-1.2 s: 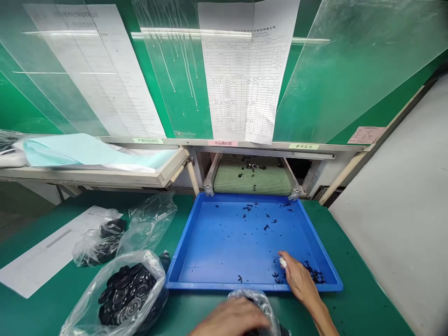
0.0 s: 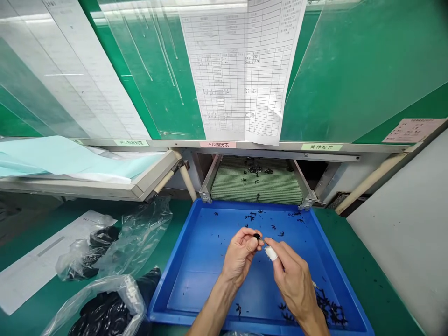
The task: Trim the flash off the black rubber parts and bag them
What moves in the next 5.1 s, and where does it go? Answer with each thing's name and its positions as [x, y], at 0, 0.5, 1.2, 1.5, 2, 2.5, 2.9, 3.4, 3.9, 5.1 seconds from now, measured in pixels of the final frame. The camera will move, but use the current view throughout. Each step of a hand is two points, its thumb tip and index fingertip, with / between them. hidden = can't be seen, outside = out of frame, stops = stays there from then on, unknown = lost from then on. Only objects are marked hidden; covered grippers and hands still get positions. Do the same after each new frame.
slim trimming knife: [273, 254] [266, 257] [266, 240] [259, 248] [264, 257] [271, 240] [271, 249] [263, 248] [273, 236] [283, 243]
small black rubber part: [256, 237] [251, 242] [250, 243] hidden hidden hidden hidden hidden hidden hidden
small black rubber part: hidden hidden hidden hidden [246, 170] [253, 219] [252, 234] [248, 238] [250, 245] [264, 222]
left hand: [259, 241]/[255, 234] [253, 246]/[251, 239] [250, 245]/[250, 240] [237, 203]/[239, 200] [248, 171]/[249, 171] [253, 222]/[255, 214] [257, 238]/[259, 230] [251, 238]/[257, 234] [248, 242]/[252, 245] [262, 219]/[267, 220]
right hand: [276, 253]/[264, 238] [268, 257]/[257, 243] [266, 243]/[259, 246] [262, 250]/[256, 252] [265, 257]/[258, 257] [273, 240]/[263, 230] [275, 250]/[262, 238] [264, 249]/[256, 251] [273, 242]/[268, 243] [285, 242]/[274, 236]

